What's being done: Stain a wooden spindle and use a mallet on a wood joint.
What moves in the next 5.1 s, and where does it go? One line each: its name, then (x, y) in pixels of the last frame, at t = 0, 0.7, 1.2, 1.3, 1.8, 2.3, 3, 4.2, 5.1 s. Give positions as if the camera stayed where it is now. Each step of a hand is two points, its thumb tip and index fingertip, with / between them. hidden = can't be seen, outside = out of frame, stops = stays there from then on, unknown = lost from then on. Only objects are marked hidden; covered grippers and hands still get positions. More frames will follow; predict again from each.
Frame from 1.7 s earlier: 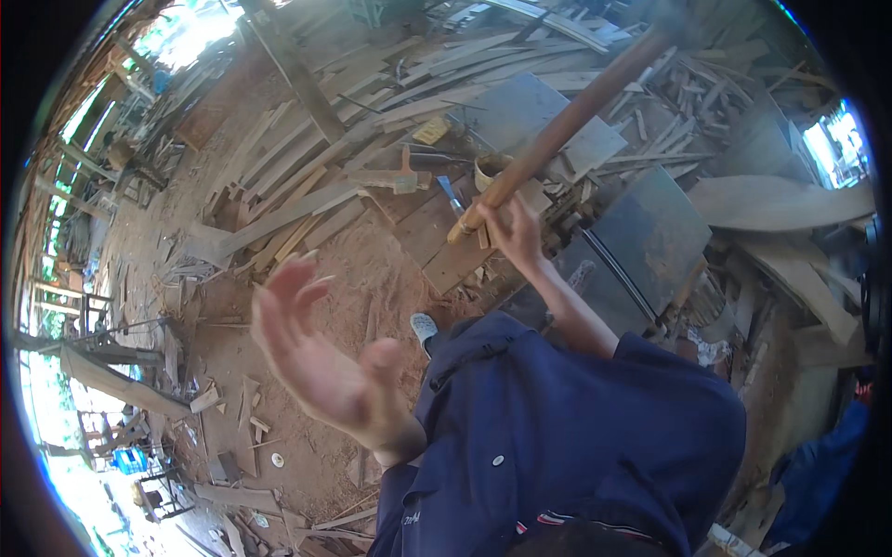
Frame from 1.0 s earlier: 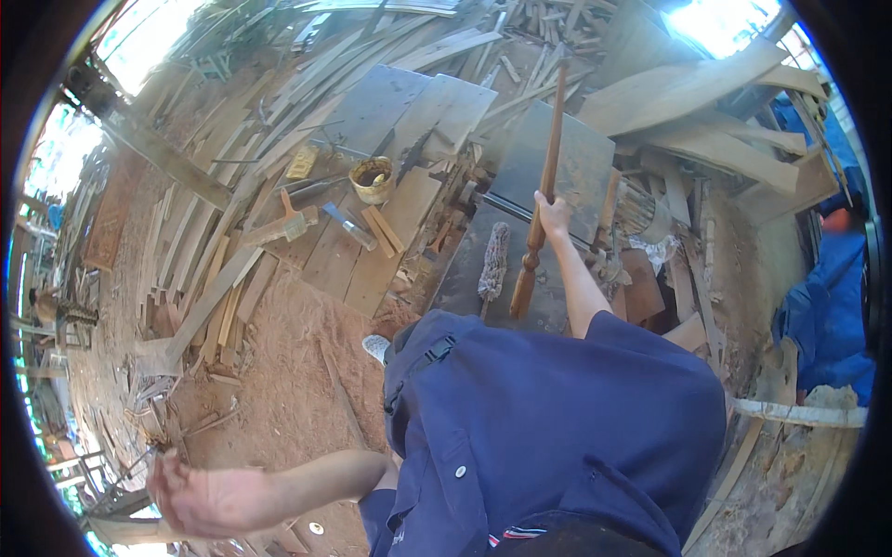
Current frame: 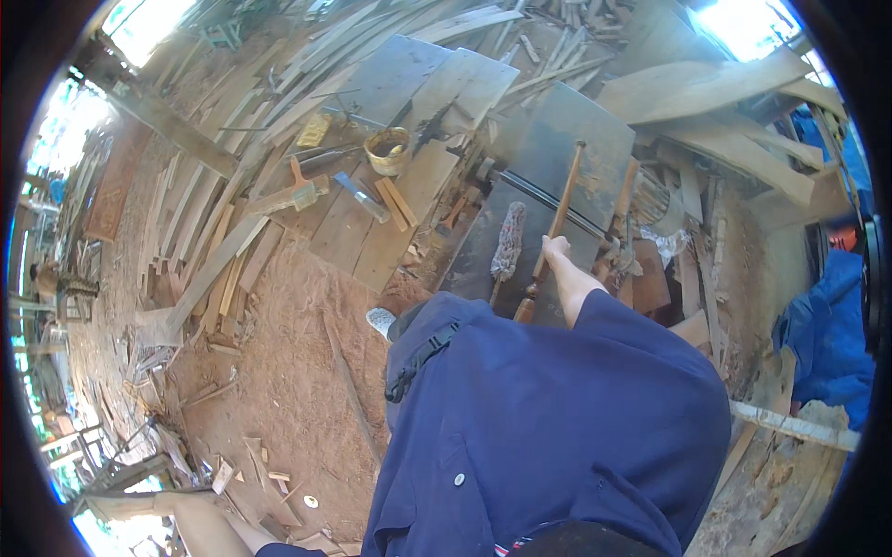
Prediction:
turned wooden spindle: (555, 234) (549, 223) (531, 215) (531, 215) (531, 215) (531, 215) (531, 215) hidden hidden
dark-handled chisel: (318, 152) (318, 152) (318, 152) (318, 152) (318, 152) (318, 152) (307, 159) (278, 149) (284, 169)
orange-handled paintbrush: (301, 185) (301, 185) (301, 185) (301, 185) (301, 185) (301, 185) (310, 192) (335, 201) (335, 201)
left hand: outside (158, 553)/outside (89, 432)/(89, 453) (81, 405)/(79, 424) (217, 212)/(219, 212) (290, 172)/(291, 158) (291, 178)/(299, 166) (280, 161)/(289, 154) (291, 176)/(294, 166)
right hand: (542, 235)/(552, 243) (538, 202)/(559, 198) (403, 199)/(409, 195) (395, 202)/(401, 199) (365, 206)/(371, 206) (308, 207)/(329, 190) (305, 207)/(330, 203) (301, 222)/(331, 238) (281, 245)/(295, 251)

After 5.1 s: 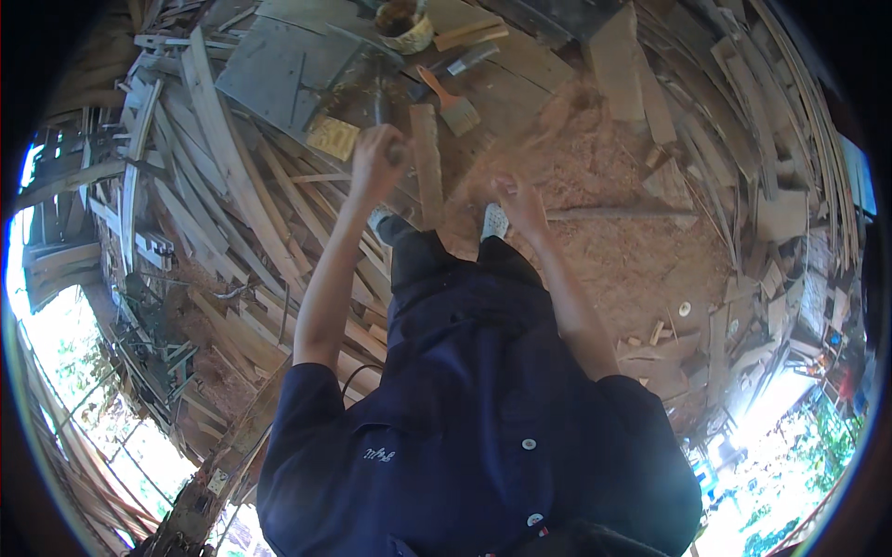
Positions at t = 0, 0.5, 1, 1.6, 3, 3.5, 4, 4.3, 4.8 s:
dark-handled chisel: (394, 152) (359, 164) (316, 156) (311, 156) stops
rectangular wooden mallet stick: (426, 164) (425, 150) (394, 185) (352, 210) (323, 204) stops
left hand: (407, 144)/(396, 136) (400, 182)/(397, 171) (346, 182)/(347, 170) (339, 182)/(340, 172) (338, 175)/(335, 166) (333, 173)/(331, 162) (337, 187)/(337, 178) stops
right hand: (493, 183)/(499, 172) (417, 195)/(455, 168) (393, 204)/(419, 211) (354, 228)/(383, 235) (328, 217)/(358, 221) stops

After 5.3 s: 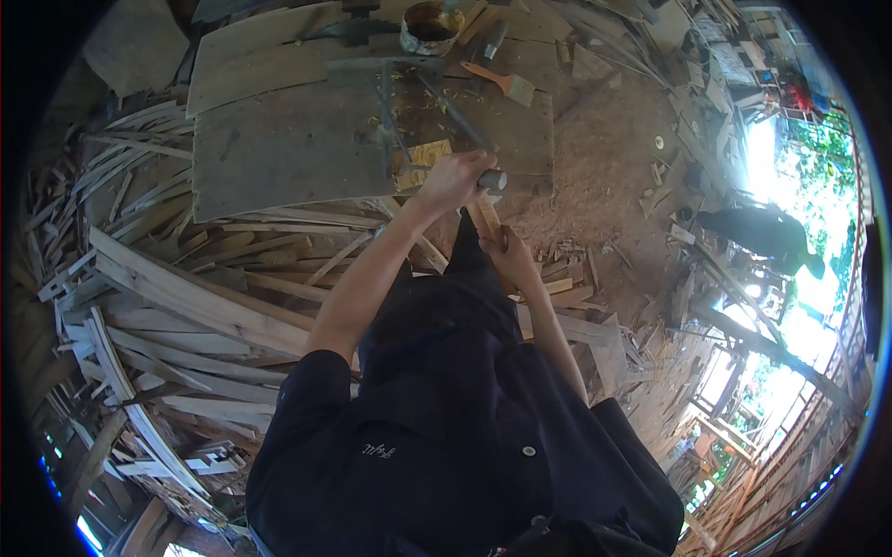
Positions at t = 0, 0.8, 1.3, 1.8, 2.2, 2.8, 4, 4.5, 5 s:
rectangular wooden mallet stick: (488, 223) (565, 225) (517, 229) (501, 239) (536, 240) (524, 230) (527, 229) (560, 239) (716, 389)
right hand: (485, 241)/(505, 227) (529, 234)/(532, 235) (505, 246)/(507, 240) (501, 242)/(491, 245) (520, 245)/(507, 246) (504, 233)/(495, 241) (529, 228)/(514, 237) (558, 239)/(547, 244) (712, 379)/(705, 410)

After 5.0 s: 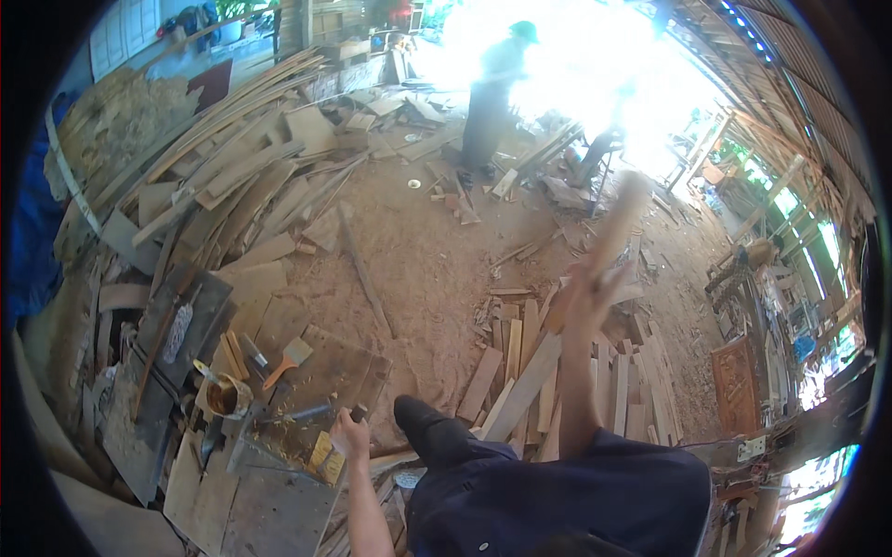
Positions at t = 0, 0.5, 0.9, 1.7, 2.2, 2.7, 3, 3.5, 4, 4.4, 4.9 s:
dark-handled chisel: (350, 425) (352, 424) (356, 444) (356, 443) (356, 456) (364, 465) (366, 468) (367, 478) (344, 473) stops
rectangular wooden mallet stick: (602, 251) (457, 356) (402, 343) (418, 403) (406, 467) (398, 462) (388, 439) (354, 439) (392, 424) (372, 398) (356, 389)
left hand: (358, 413)/(351, 414) (357, 415)/(352, 415) (361, 429)/(360, 435) (363, 426)/(360, 438) (365, 442)/(362, 442) (378, 448)/(371, 458) (378, 452)/(370, 459) (378, 461)/(370, 470) (346, 463)/(328, 444) (346, 442)/(327, 445) (344, 461)/(326, 451)
right hand: (584, 262)/(627, 260) (470, 369)/(462, 346) (430, 354)/(420, 336) (436, 424)/(438, 400) (424, 482)/(427, 462) (405, 479)/(410, 456) (401, 459)/(409, 436) (378, 453)/(377, 435) (406, 440)/(410, 415) (394, 412)/(394, 384) (380, 386)/(371, 369)

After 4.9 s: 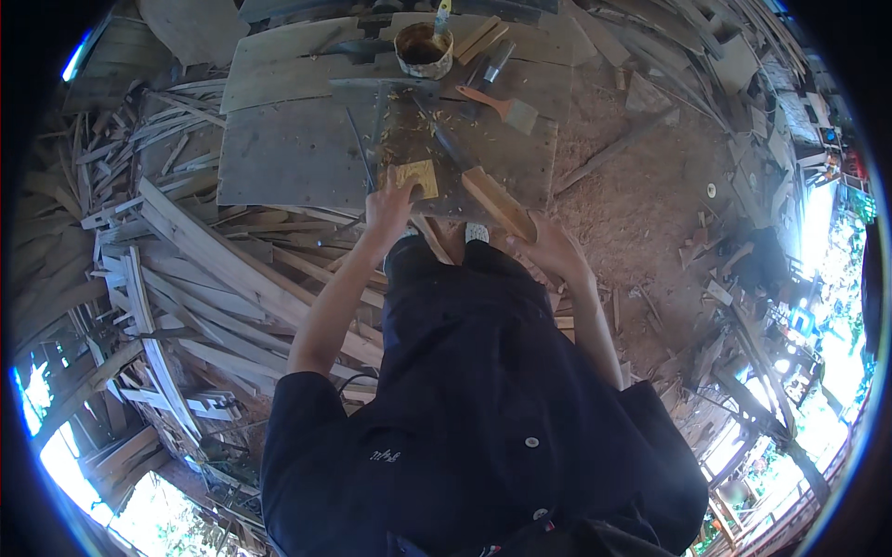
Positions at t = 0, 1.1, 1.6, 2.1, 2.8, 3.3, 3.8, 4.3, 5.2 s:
dark-handled chisel: (392, 206) (375, 202) (376, 203) (378, 203) (378, 202) (379, 201) (395, 217) (422, 228) (430, 206)
rectangular wooden mallet stick: (502, 206) (446, 228) (444, 229) (447, 229) (448, 226) (450, 226) (451, 228) (448, 228) (450, 247)
left hand: (406, 202)/(411, 179) (402, 195)/(416, 180) (404, 196)/(421, 181) (405, 196)/(421, 182) (405, 198)/(420, 183) (406, 194)/(422, 181) (407, 222)/(421, 200) (435, 246)/(438, 241) (457, 217)/(448, 211)
right hand: (514, 239)/(530, 217) (430, 256)/(455, 253) stops

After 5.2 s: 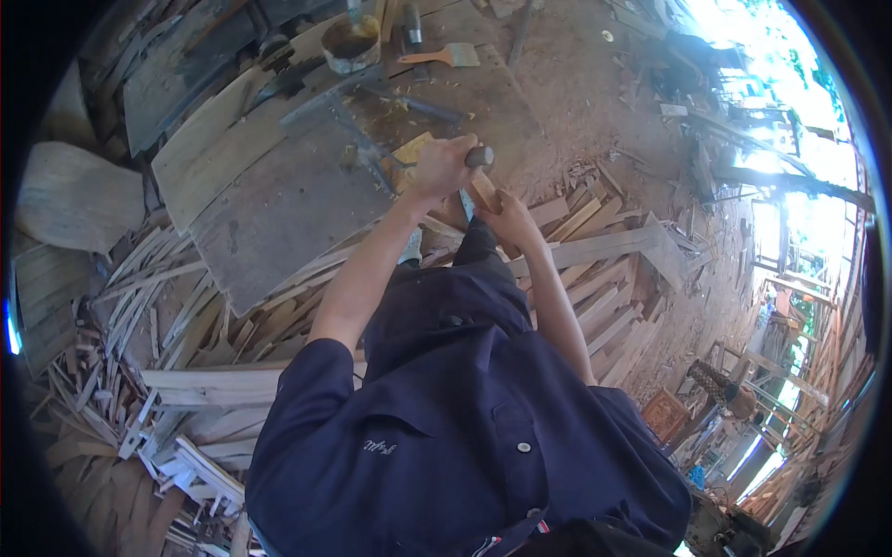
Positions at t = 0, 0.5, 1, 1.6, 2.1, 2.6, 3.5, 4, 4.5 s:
rectangular wooden mallet stick: (484, 191) (501, 188) (553, 198) (543, 188) (543, 187) (502, 174) (556, 191) (548, 184) (549, 185)
right hand: (477, 210)/(494, 194) (493, 206)/(503, 204) (540, 199)/(538, 205) (527, 199)/(525, 213) (529, 199)/(525, 212) (526, 196)/(520, 199) (548, 178)/(522, 193) (542, 174)/(522, 189) (556, 176)/(528, 185)

